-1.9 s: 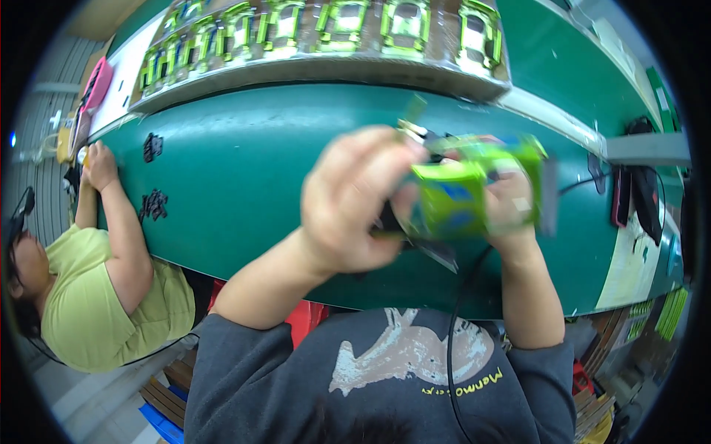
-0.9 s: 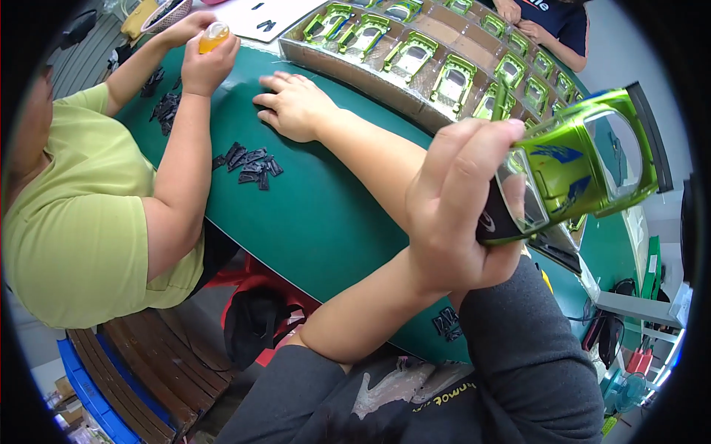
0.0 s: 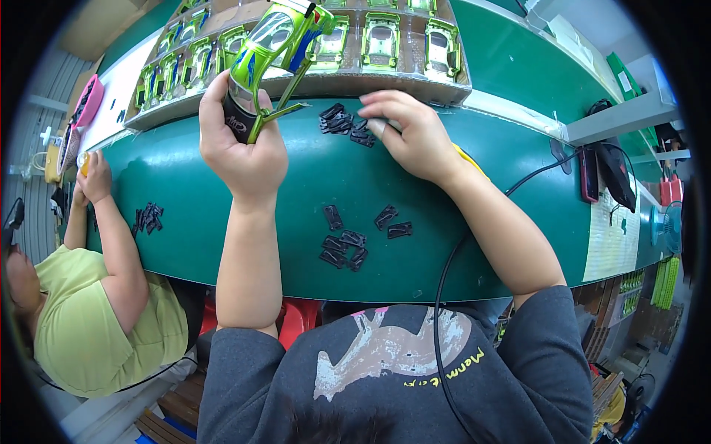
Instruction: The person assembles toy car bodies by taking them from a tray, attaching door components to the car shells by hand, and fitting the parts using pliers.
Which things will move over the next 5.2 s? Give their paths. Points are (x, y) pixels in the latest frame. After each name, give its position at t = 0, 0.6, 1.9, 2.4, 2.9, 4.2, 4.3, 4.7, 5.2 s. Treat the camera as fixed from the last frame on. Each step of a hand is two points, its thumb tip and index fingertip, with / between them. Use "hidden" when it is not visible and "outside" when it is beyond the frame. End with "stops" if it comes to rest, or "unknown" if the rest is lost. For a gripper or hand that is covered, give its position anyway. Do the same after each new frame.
green toy car body: (267, 61) (295, 68) (422, 214) (432, 220) (430, 239) (401, 144) (396, 144) (394, 150) (398, 135)
black plastic door panel: (284, 110) (307, 121) (389, 237) (399, 246) (399, 263) (343, 146) (344, 140) (351, 142) (331, 158)
black plastic door panel: (362, 138) (354, 137) (442, 174) (442, 177) (439, 197) (419, 186) (415, 186) (410, 187) (424, 169)
left hand: (262, 92)/(230, 73) (282, 98)/(253, 71) (404, 192)/(411, 141) (411, 206)/(427, 156) (414, 229)/(425, 188) (375, 182)/(405, 172) (370, 178)/(405, 174) (369, 173)/(401, 175) (379, 180)/(396, 157)
right hand: (365, 128)/(356, 112) (354, 147)/(360, 136) (448, 187)/(449, 173) (441, 187)/(460, 178) (436, 203)/(438, 192) (434, 194)/(435, 182) (426, 195)/(427, 181) (421, 194)/(419, 180) (457, 162)/(455, 143)

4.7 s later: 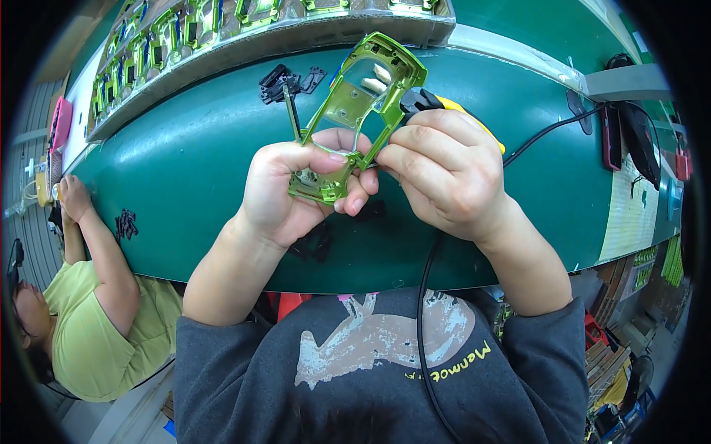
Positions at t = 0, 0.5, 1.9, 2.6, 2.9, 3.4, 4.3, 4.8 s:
green toy car body: (351, 113) (348, 96) (398, 230) (400, 228) (397, 222) (384, 199) (408, 166) (425, 179)
yellow and black pliers: (433, 111) (433, 111) (433, 111) (433, 111) (433, 111) (426, 119) (491, 231) (495, 251)
black plastic door panel: (292, 113) (257, 145) (355, 265) (358, 262) (354, 260) (341, 242) hidden hidden
black plastic door panel: (374, 162) (388, 140) (405, 164) (405, 165) (401, 159) (379, 132) hidden hidden
left hand: (320, 150)/(367, 144) (323, 162)/(350, 125) (373, 196)/(373, 128) (372, 195)/(382, 129) (369, 191)/(374, 122) (347, 168)/(338, 93) (390, 177)/(449, 166) (401, 188)/(455, 181)
right hand: (394, 167)/(387, 151) (439, 124)/(436, 98) (405, 181)/(406, 154) (408, 179)/(410, 155) (410, 171)/(413, 142) (450, 165)/(463, 152) (531, 352)/(463, 237) (505, 375)/(460, 275)

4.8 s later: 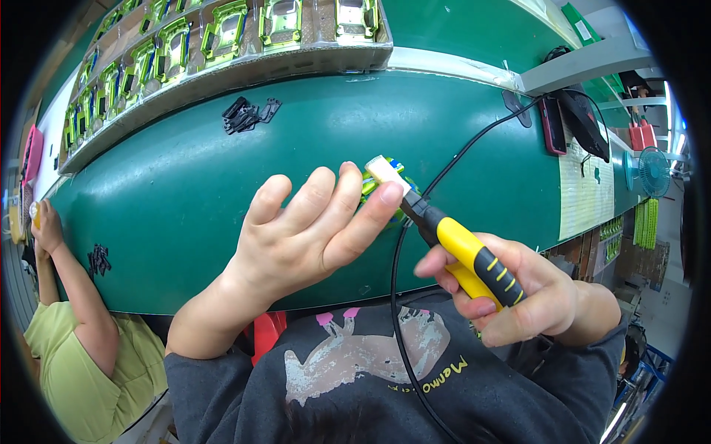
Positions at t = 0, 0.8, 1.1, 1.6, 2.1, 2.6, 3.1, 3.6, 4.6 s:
green toy car body: (375, 184) (357, 210) (353, 211) (362, 232) (373, 254) (351, 194) (335, 188) (110, 42) (132, 50)
green toy car body: hidden hidden hidden hidden hidden hidden (65, 56) (82, 66) (91, 72)
yellow and black pliers: (444, 233) (385, 121) stops
black plastic door panel: hidden (320, 250) (318, 245) (328, 258) (334, 274) (333, 231) hidden hidden hidden
black plastic door panel: hidden (342, 145) (339, 145) (360, 171) (373, 192) hidden hidden hidden hidden
left hand: (356, 198)/(400, 180) (311, 182)/(280, 94) (317, 184)/(284, 95) (333, 202)/(321, 116) (349, 223)/(354, 138) (324, 184)/(301, 92) (279, 174)/(286, 143) (112, 49)/(106, 57) (96, 72)/(76, 88)
right hand: (483, 342)/(420, 264) (416, 177)/(417, 146) (405, 169)/(411, 142) (368, 181)/(359, 159) (372, 195)/(372, 186) (374, 275)/(352, 148) (354, 223)/(362, 84) (372, 176)/(379, 107) (384, 158)/(390, 117)

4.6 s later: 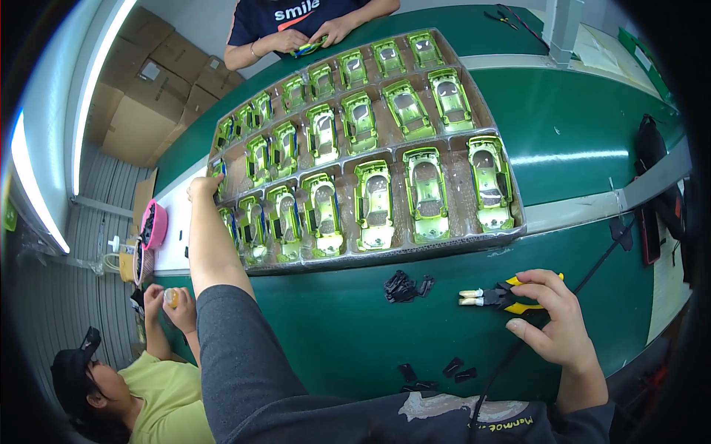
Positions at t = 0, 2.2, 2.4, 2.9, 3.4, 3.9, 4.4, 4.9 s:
green toy car body: (218, 174) (463, 378) (417, 325) (393, 311) (402, 314) (454, 348) (458, 371) (458, 376)
black plastic door panel: (453, 366) (453, 366) (453, 366) (448, 358) (443, 351) (451, 341) (447, 350) (452, 357)
left hand: (223, 176)/(202, 185) (407, 315)/(405, 314) (368, 313)/(370, 312) (350, 315)/(350, 310) (354, 313)/(361, 312) (410, 328)/(407, 328) (410, 330)/(408, 331) (406, 332)/(409, 333)
right hand: (509, 327)/(517, 292) (463, 352)/(464, 345) (444, 364)/(453, 354) (445, 363)/(450, 349) (451, 350)/(454, 342) (459, 343)/(456, 335) (454, 359)/(449, 345) (452, 361)/(453, 355)

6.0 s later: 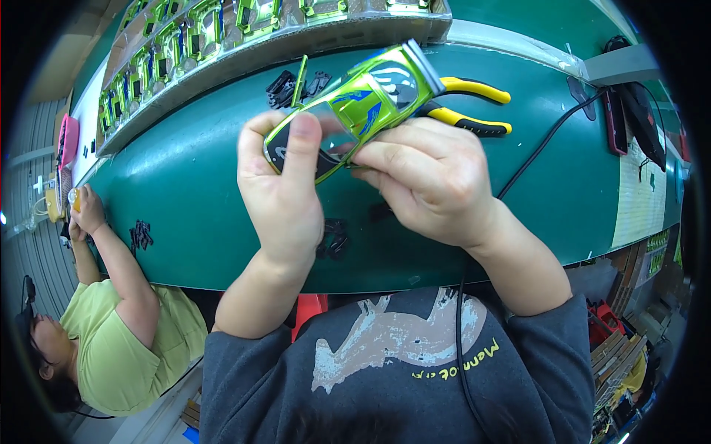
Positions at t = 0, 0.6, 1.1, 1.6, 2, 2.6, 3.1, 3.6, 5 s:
green toy car body: (355, 109) (366, 97) (360, 95) (374, 111) (173, 69) (197, 68) (308, 80) (406, 204) (415, 246)
black plastic door panel: (358, 165) (403, 154) (388, 158) (382, 176) (207, 128) (219, 127) (295, 170) (374, 244) (376, 283)
black plastic door panel: hidden hidden hidden hidden (313, 84) (329, 97) (433, 109) (426, 147) (423, 182)
left hand: (310, 122)/(297, 115) (365, 165)/(371, 141) (364, 159)/(349, 121) (357, 160)/(332, 103) (195, 112)/(153, 92) (200, 103)/(168, 87) (284, 117)/(239, 67) (371, 185)/(367, 125) (378, 229)/(403, 201)
right hand: (372, 167)/(367, 155) (394, 167)/(404, 143) (395, 169)/(403, 155) (387, 176)/(387, 165) (361, 102)/(347, 76) (340, 101)/(332, 86) (421, 121)/(423, 99) (438, 155)/(438, 137) (418, 192)/(416, 180)

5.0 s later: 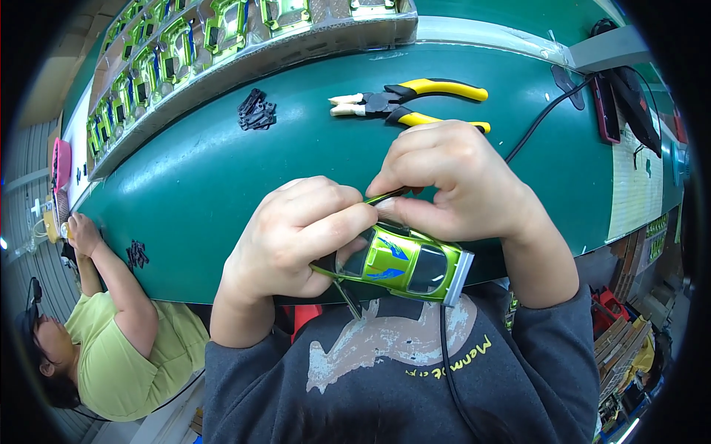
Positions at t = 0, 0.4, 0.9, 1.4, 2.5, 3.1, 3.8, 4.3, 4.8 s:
green toy car body: (389, 259) (387, 261) (388, 265) (299, 128) (315, 134) (390, 237) (374, 191) (333, 142) (382, 183)
black plastic door panel: (349, 299) (346, 301) (348, 307) (229, 166) (252, 144) (352, 283) (358, 250) (347, 201) hidden
black plastic door panel: (391, 195) (376, 200) (382, 196) (344, 157) (345, 177) (378, 176) (334, 135) (282, 118) (346, 135)
left hand: (353, 242)/(372, 215) (347, 245)/(364, 216) (346, 252)/(363, 214) (280, 193)/(324, 150) (280, 180)/(339, 160) (350, 209)/(327, 132) (339, 184)/(277, 117) (315, 165)/(226, 117) (331, 190)/(308, 112)
right hand: (390, 204)/(385, 192) (387, 200)/(380, 190) (386, 198)/(376, 187) (389, 170)/(377, 148) (373, 171)/(368, 160) (394, 182)/(376, 145) (436, 118)/(429, 89) (353, 206)/(348, 192) (394, 192)/(372, 103)

